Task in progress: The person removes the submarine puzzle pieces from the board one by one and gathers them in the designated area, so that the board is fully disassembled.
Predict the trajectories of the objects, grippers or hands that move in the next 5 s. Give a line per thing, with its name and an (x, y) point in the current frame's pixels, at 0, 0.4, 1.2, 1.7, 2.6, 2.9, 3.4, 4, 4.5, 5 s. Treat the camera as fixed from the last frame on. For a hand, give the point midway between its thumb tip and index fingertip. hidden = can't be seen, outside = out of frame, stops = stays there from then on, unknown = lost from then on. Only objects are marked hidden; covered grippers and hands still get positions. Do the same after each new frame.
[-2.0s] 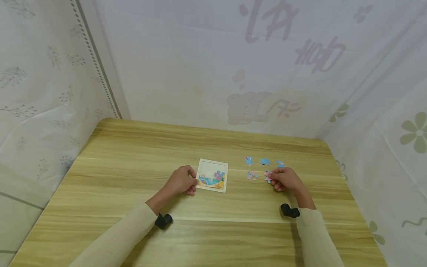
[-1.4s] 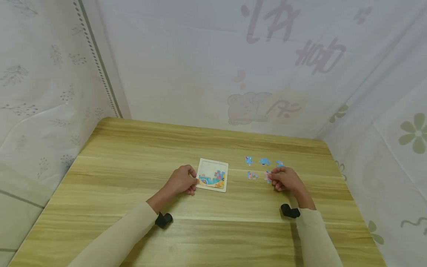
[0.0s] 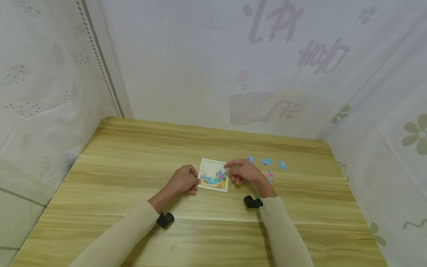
right hand: (221, 170) (218, 176) (219, 179) (218, 178) (218, 178) (218, 178) (219, 176) (219, 179) stops

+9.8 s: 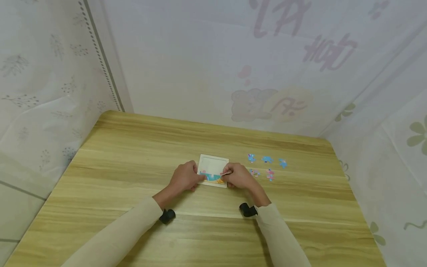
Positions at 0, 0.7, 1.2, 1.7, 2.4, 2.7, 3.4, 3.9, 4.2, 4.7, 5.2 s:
blue and purple puzzle piece: (225, 174) (259, 163) (284, 168) (285, 175) stops
right hand: (218, 178) (253, 167) (280, 167) (286, 174) (285, 176) (285, 175) (254, 157) (216, 164) (205, 173) stops

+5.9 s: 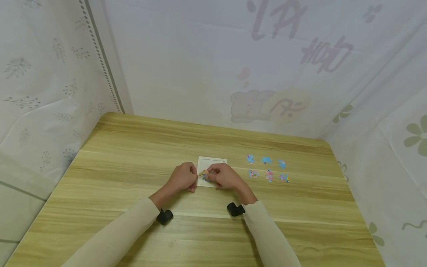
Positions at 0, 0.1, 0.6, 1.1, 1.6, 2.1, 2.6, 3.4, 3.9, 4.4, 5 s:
orange and blue corner puzzle piece: (204, 175) (206, 175) (217, 172) (247, 178) (258, 189) stops
right hand: (201, 178) (203, 178) (213, 174) (244, 178) (254, 189) (251, 190) (252, 190) (242, 172) (220, 170) (206, 178) (205, 182)

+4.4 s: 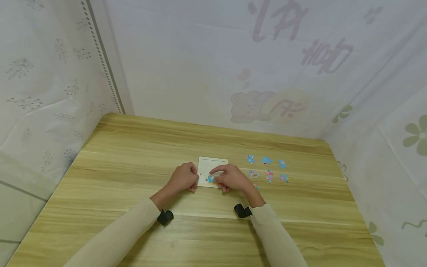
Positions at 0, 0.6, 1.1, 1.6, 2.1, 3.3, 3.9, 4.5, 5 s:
turquoise edge puzzle piece: (211, 179) (211, 179) (212, 179) (216, 175) stops

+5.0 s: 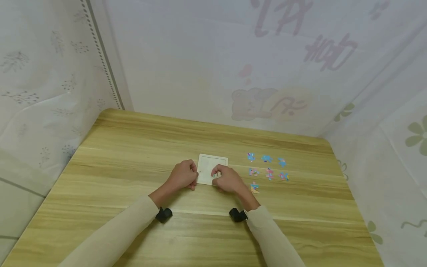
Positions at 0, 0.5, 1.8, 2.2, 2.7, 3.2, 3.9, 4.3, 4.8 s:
turquoise edge puzzle piece: (217, 175) (216, 176) (218, 176) (216, 175) (224, 169) (268, 173) (271, 184) (271, 187) (270, 188)
right hand: (208, 180) (207, 181) (210, 180) (208, 179) (222, 178) (262, 176) (270, 186) stops

